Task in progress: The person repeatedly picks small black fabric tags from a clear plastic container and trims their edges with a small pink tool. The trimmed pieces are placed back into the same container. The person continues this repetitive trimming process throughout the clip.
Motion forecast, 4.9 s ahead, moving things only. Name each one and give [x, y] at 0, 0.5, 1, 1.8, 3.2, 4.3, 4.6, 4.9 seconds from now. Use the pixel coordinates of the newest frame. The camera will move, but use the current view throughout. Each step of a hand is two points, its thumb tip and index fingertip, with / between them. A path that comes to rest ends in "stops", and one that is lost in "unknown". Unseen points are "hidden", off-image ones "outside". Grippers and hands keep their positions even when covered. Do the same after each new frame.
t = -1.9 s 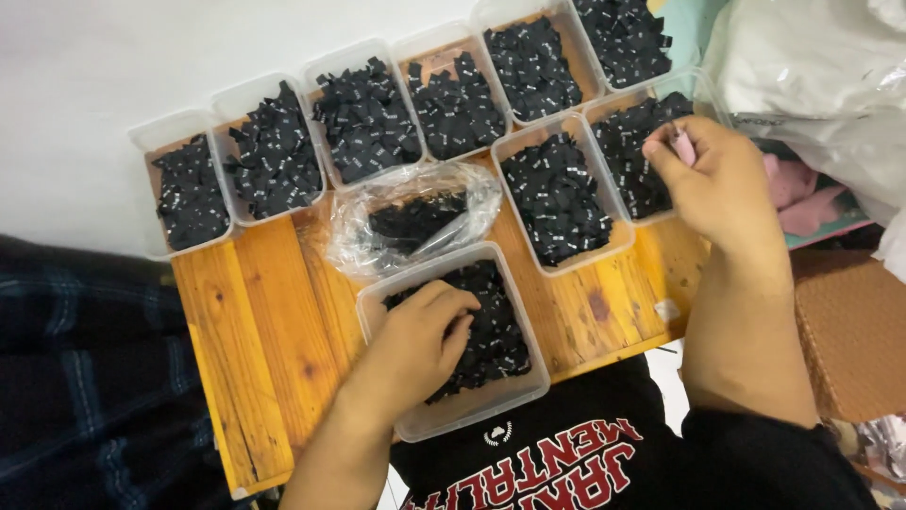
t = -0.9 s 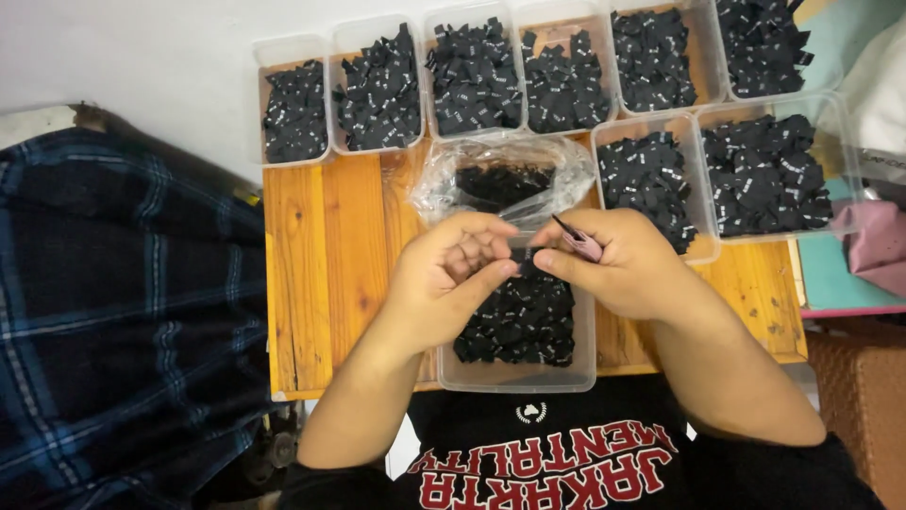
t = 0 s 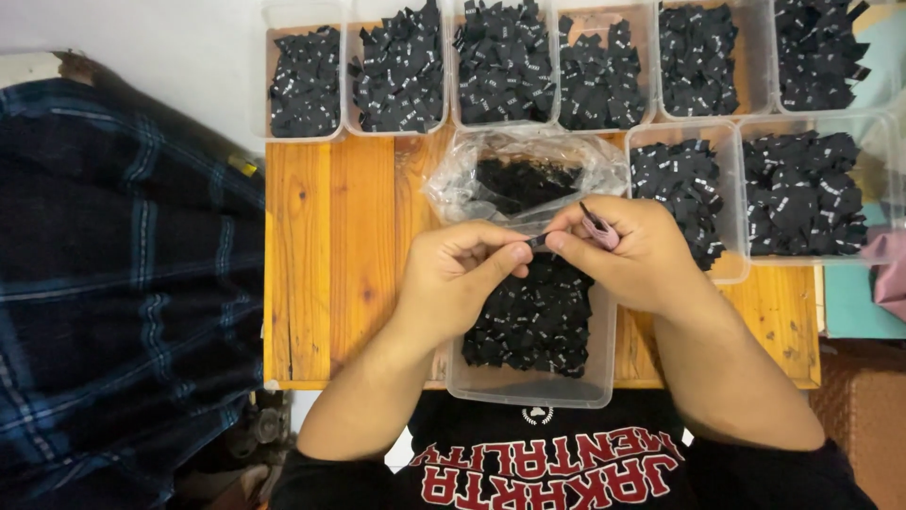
pink thread snips: [599, 229] [603, 224] [596, 230] [588, 217] [575, 232] [569, 252] stops
small black fabric tag: [537, 244] [539, 239] [538, 238] [534, 230] [505, 222] [523, 240] stops
left hand: [525, 247]/[529, 237] [528, 242]/[531, 233] [529, 240]/[536, 227] [539, 231]/[538, 222] [505, 226]/[503, 213] [522, 244]/[520, 230] stops
right hand: [553, 237]/[550, 228] [556, 233]/[555, 228] [547, 236]/[547, 231] [545, 219]/[541, 223] [562, 242]/[557, 211] [550, 255]/[546, 235] stops

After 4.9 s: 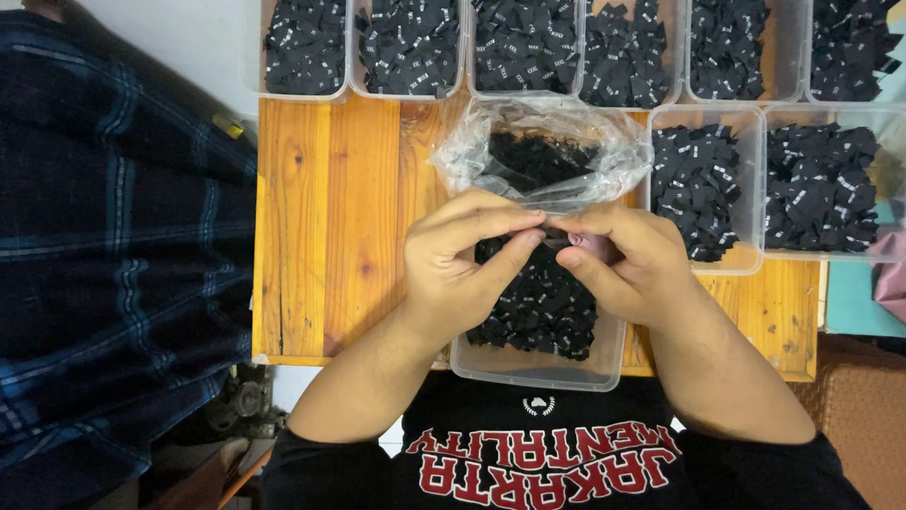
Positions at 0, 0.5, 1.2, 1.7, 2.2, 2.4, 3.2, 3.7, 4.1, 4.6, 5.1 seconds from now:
left hand: [541, 229]/[542, 218] [546, 231]/[545, 211] [538, 223]/[532, 206] [537, 227]/[535, 210] [540, 230]/[539, 213] [540, 229]/[539, 213] [532, 226]/[535, 216] [530, 223]/[532, 211] [524, 219]/[522, 205] [528, 225]/[518, 215] [529, 222]/[528, 226]

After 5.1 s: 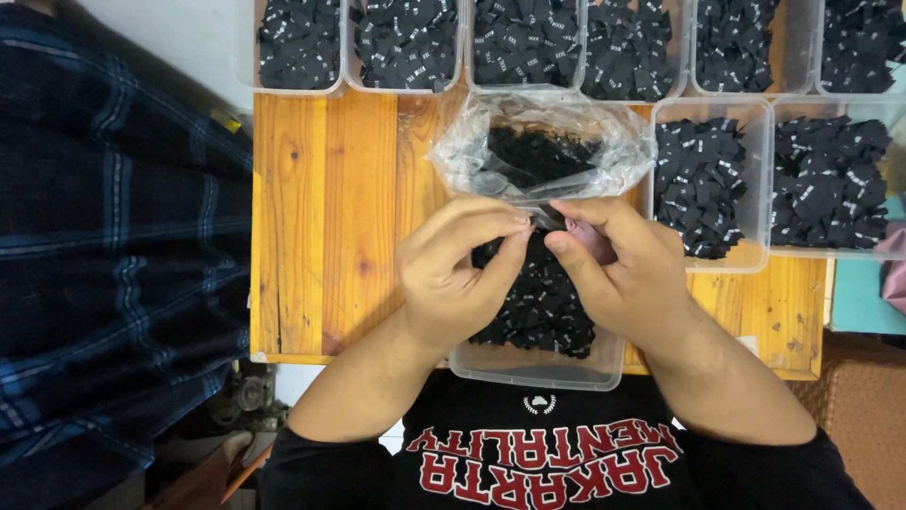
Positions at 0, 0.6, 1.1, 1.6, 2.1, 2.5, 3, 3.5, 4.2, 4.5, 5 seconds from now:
pink thread snips: [576, 228] [581, 228] [577, 233] [576, 232] [575, 234] [577, 233] [606, 226] [606, 233] [607, 230] [568, 235] [564, 242]
left hand: [530, 219]/[529, 223] [528, 219]/[523, 207] [525, 216]/[526, 201] [533, 216]/[537, 209] [534, 218]/[540, 214] [537, 220]/[542, 216] [524, 224]/[528, 182] [531, 228]/[531, 188] [538, 230]/[541, 213] [524, 220]/[528, 210] [533, 231]/[540, 229]
right hand: [555, 233]/[559, 208] [561, 227]/[563, 210] [553, 235]/[556, 215] [554, 237]/[554, 218] [552, 239]/[551, 219] [556, 237]/[552, 222] [574, 229]/[572, 203] [566, 233]/[564, 218] [569, 229]/[564, 215] [563, 238]/[540, 235] [556, 247]/[549, 247]

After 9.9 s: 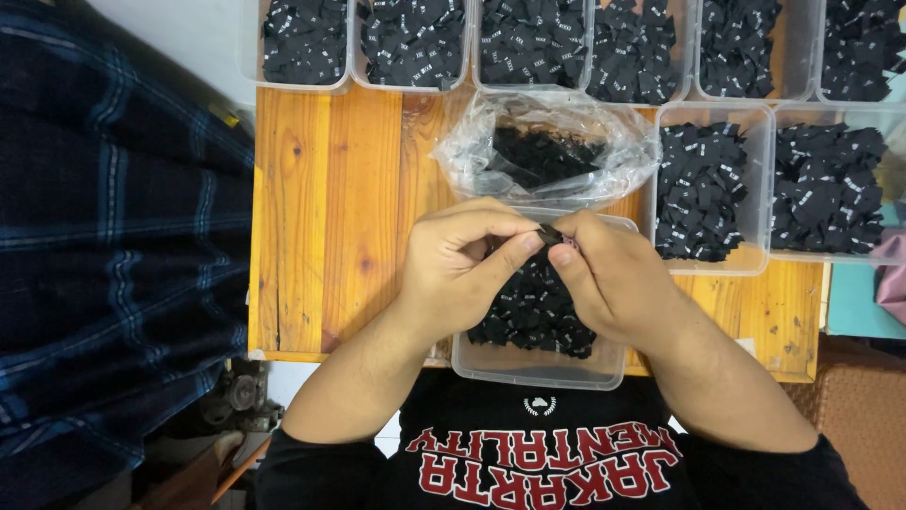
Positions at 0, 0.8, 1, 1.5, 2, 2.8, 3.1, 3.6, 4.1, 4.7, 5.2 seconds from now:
pink thread snips: [565, 239] [593, 207] [593, 208] [617, 225] [617, 234] [607, 241] [608, 234] [570, 240] stops
small black fabric tag: [542, 231] [520, 206] [518, 202] [528, 218] [565, 209] [556, 242] [539, 229] [523, 221] [531, 227] stops
left hand: [539, 231]/[544, 235] [517, 209]/[527, 198] [511, 212]/[517, 177] [524, 219]/[539, 202] [548, 252]/[572, 208] [552, 240]/[560, 230] [531, 232]/[536, 219] [515, 223]/[523, 205] [520, 225]/[527, 210] [523, 227]/[528, 216] [526, 230]/[532, 218]
right hand: [560, 243]/[549, 246] [573, 217]/[597, 185] [568, 217]/[591, 185] [574, 226]/[586, 181] [567, 237]/[572, 229] [564, 242]/[567, 238] [578, 238]/[569, 215] [561, 245]/[545, 234] [554, 243]/[546, 242] stops

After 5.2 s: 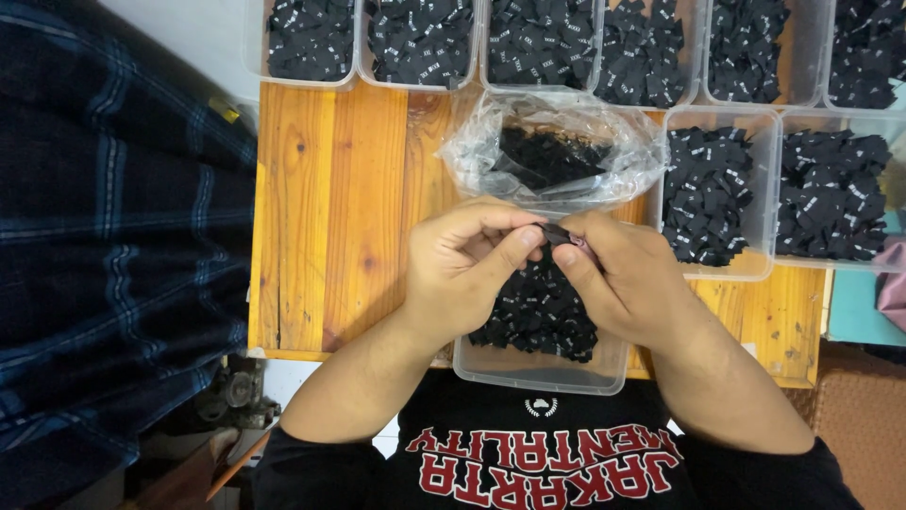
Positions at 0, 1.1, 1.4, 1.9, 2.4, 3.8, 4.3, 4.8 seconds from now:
pink thread snips: [573, 241] [572, 242] [570, 241] [582, 228] [615, 226] [630, 184] [639, 197] [632, 206]
small black fabric tag: [544, 228] [545, 234] [545, 233] [544, 223] [525, 220] hidden hidden hidden
left hand: [534, 229]/[541, 217] [542, 230]/[550, 224] [541, 231]/[549, 225] [531, 224]/[543, 214] [505, 221]/[541, 185] [512, 84]/[517, 77] [561, 162]/[566, 124] [517, 273]/[524, 290]
right hand: [564, 240]/[552, 243] [562, 248]/[553, 249] [562, 244]/[553, 250] [575, 229]/[567, 236] [571, 225]/[571, 207] [606, 196]/[617, 169] [592, 224]/[624, 201] [595, 232]/[627, 208]

